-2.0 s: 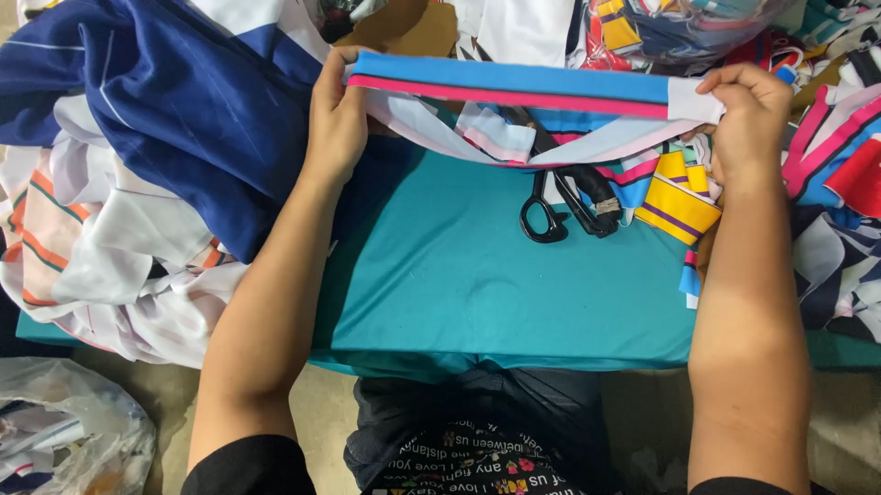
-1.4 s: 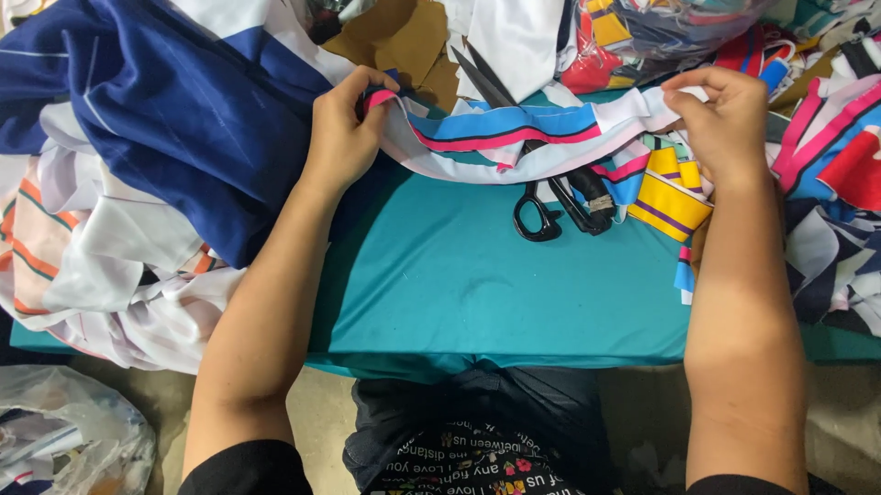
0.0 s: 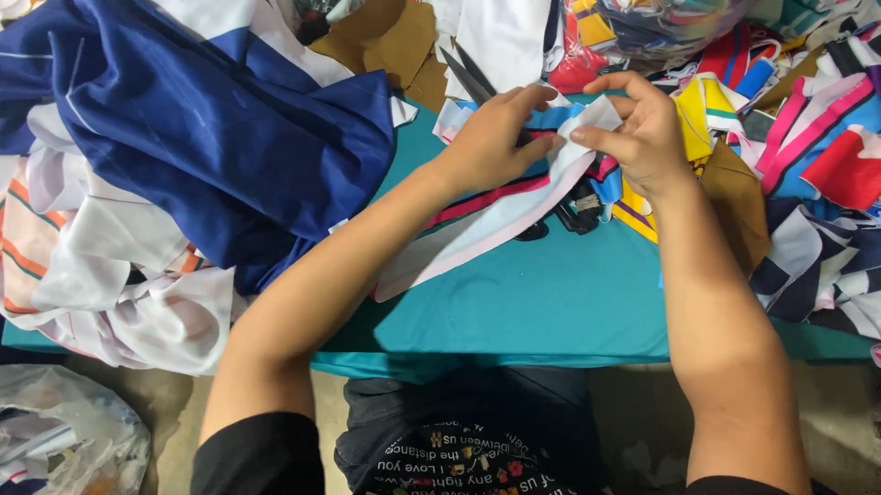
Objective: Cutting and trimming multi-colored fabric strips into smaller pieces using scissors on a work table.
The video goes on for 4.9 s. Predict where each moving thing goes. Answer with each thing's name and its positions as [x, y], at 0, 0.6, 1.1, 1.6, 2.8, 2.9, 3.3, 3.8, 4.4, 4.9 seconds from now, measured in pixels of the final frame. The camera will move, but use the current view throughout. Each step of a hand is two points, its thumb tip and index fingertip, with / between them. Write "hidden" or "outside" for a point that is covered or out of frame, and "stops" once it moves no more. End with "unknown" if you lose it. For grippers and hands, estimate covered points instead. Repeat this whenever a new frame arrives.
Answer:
blue, black and pink striped fabric strip with white ends: [485, 203] [490, 210] [481, 228] [470, 228] [474, 226] stops
left hand: [560, 143]/[557, 100] [567, 140]/[553, 148] [562, 135]/[571, 135] [567, 148]/[561, 144] [561, 127]/[523, 131] [559, 126]/[531, 129] [559, 122]/[541, 128] [555, 121]/[547, 112] [561, 121]/[541, 95] [561, 111]/[548, 119]
right hand: [572, 134]/[588, 94] [579, 131]/[595, 94] [593, 97]/[597, 96] [570, 114]/[577, 106] [553, 125]/[552, 122] [556, 119]/[552, 123] [570, 108]/[566, 111] [566, 113]/[568, 114] [558, 124]/[559, 126] [567, 121]/[572, 115]

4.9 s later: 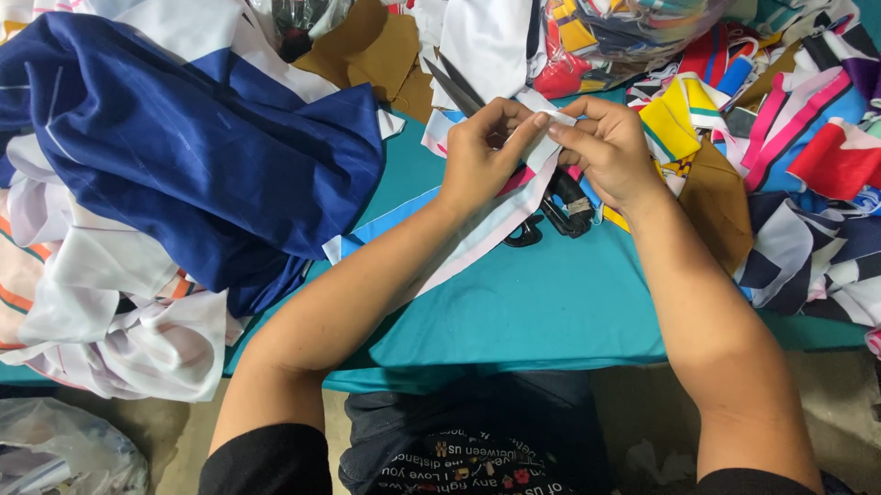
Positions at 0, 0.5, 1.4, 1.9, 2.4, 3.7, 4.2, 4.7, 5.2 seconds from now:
blue, black and pink striped fabric strip with white ends: [471, 234] [485, 213] [519, 149] [519, 158] [534, 147] [540, 161] [534, 168] stops
left hand: [548, 119]/[536, 127] [548, 132]/[526, 151] [379, 155]/[352, 180] [373, 192]/[363, 192] [375, 182]/[361, 182] [387, 213]/[373, 204] [373, 223]/[390, 209] [371, 224]/[378, 208] [372, 226]/[378, 209]
right hand: [555, 127]/[559, 120] [590, 92]/[593, 90] [696, 104]/[701, 99] [682, 118]/[684, 108] [703, 93]/[710, 87] [703, 98]/[704, 88] [699, 97]/[702, 88] stops

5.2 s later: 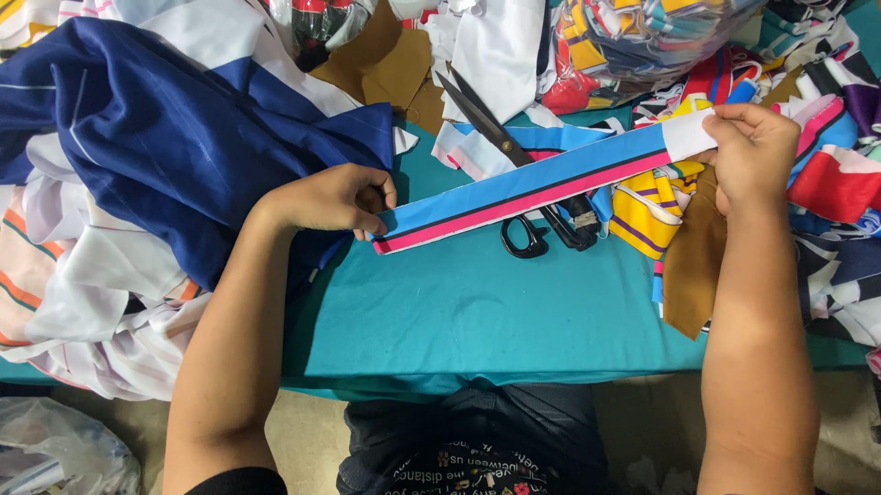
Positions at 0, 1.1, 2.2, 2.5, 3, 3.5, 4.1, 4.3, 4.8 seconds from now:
blue, black and pink striped fabric strip with white ends: [545, 182] [541, 186] [547, 182] [549, 183] [509, 196] [518, 195] [489, 204] [490, 203] [460, 221]
left hand: [385, 232]/[391, 216] [380, 244]/[374, 246] [431, 247]/[432, 243] [412, 240]/[413, 236] [384, 256]/[389, 247] [384, 245]/[381, 241] [379, 246]/[380, 226] [375, 247]/[381, 247] [392, 239]/[385, 246]
right hand: [704, 117]/[707, 110] [700, 115]/[703, 109] [695, 109]/[699, 104] [710, 103]/[711, 97] [574, 126]/[573, 115] [434, 208]/[427, 206] [407, 224]/[393, 227] [404, 222]/[394, 219] [519, 185]/[502, 150]

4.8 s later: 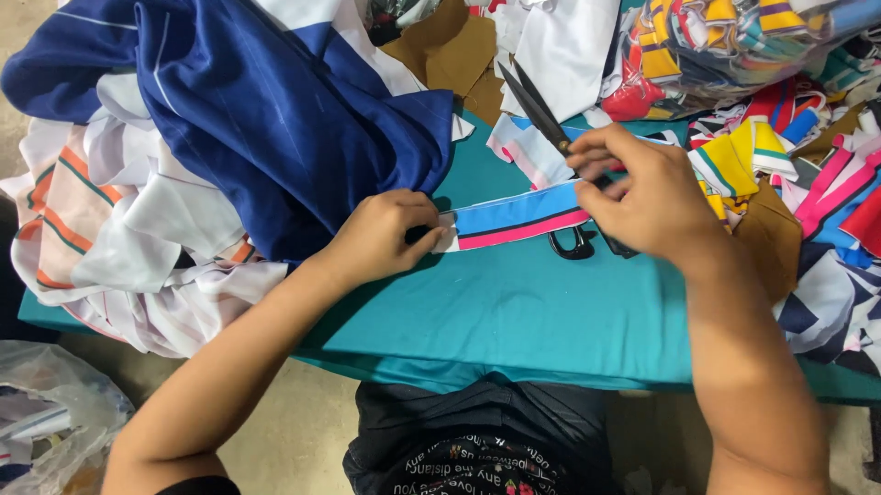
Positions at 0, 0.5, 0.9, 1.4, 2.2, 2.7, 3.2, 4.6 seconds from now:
blue, black and pink striped fabric strip with white ends: [518, 219] [545, 212] [553, 213] [528, 216] [524, 215] [540, 190] [545, 174] [565, 182]
left hand: [444, 229]/[435, 234] [526, 212]/[522, 197] [527, 214]/[517, 192] [506, 219]/[503, 199] [504, 222]/[500, 212] [495, 194]/[494, 193] [479, 172]/[483, 166] [497, 206]/[497, 201]
right hand: [585, 189]/[574, 152] [578, 179]/[591, 163] [566, 171]/[574, 156] [564, 206]/[557, 182] [567, 196]/[560, 203] [613, 165]/[585, 167] [619, 162]/[600, 156] [638, 145]/[637, 135]

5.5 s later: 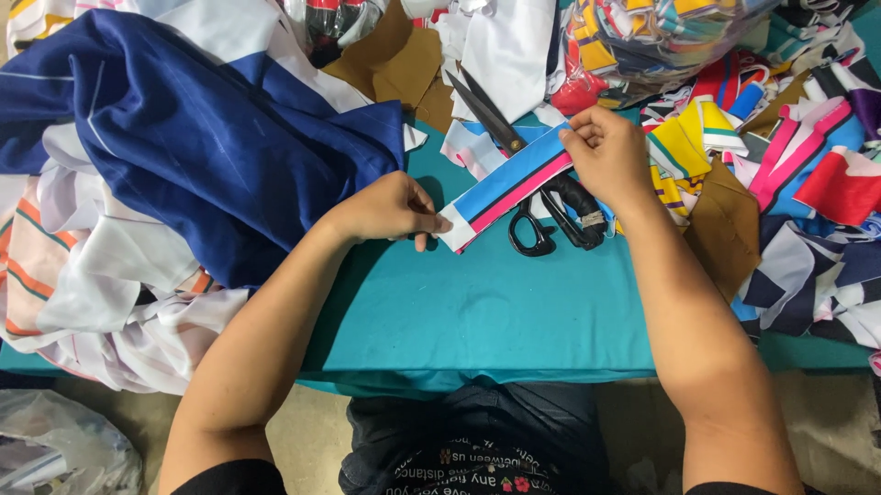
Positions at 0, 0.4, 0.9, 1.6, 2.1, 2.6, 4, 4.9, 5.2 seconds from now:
blue, black and pink striped fabric strip with white ends: [509, 186] [509, 187] [514, 183] [513, 180] [483, 202] [467, 210] [477, 190] stops
left hand: [442, 228]/[436, 239] [444, 229]/[430, 241] [469, 237]/[462, 222] [466, 248]/[462, 245] [444, 198]/[447, 185] [437, 190]/[442, 183] [462, 193]/[469, 187] [455, 186]/[463, 175] [448, 184]/[458, 177]
right hand: [569, 137]/[569, 131] [567, 137]/[568, 133] [570, 134]/[572, 130] [568, 122]/[569, 119] [494, 167]/[493, 158] [445, 221]/[449, 210] [503, 177]/[491, 174] [498, 181]/[484, 177] [496, 182]/[483, 177]

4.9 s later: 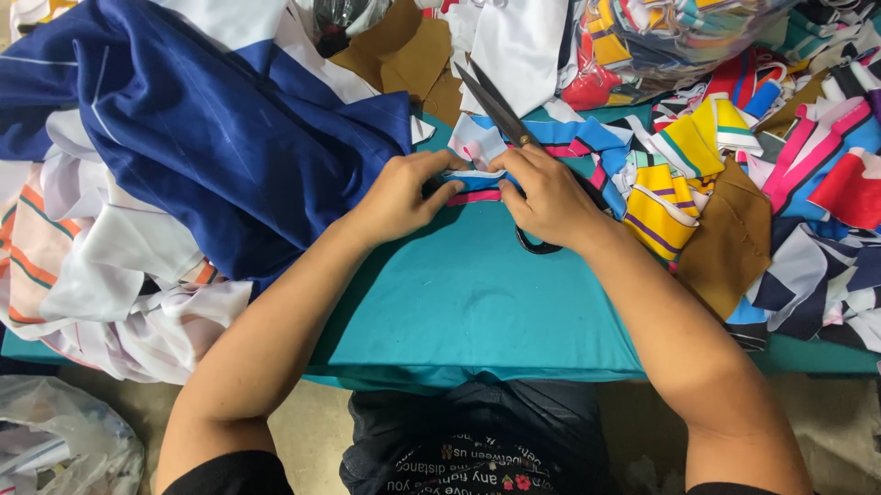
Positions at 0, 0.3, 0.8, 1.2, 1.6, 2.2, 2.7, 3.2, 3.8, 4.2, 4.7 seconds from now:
blue, black and pink striped fabric strip with white ends: [476, 186] [476, 185] [487, 173] [493, 193] [489, 197] [485, 203] [477, 225] [474, 219] [473, 191] [482, 189] [484, 190]
left hand: [460, 182]/[469, 170] [454, 180]/[464, 173] [455, 181]/[462, 172] [472, 219]/[470, 206] [466, 222]/[471, 202] [474, 217]/[474, 210] [466, 194]/[459, 182] [465, 210]/[464, 183] [469, 198]/[475, 179] [473, 196]/[477, 179] [468, 198]/[461, 175]
right hand: [504, 178]/[490, 173] [502, 178]/[489, 173] [517, 159]/[518, 144] [511, 167]/[508, 157] [505, 171]/[500, 161] [499, 179]/[493, 172] [468, 229]/[468, 217] [482, 208]/[482, 199] [477, 194]/[480, 177] [486, 188]/[480, 176] [488, 190]/[485, 183]

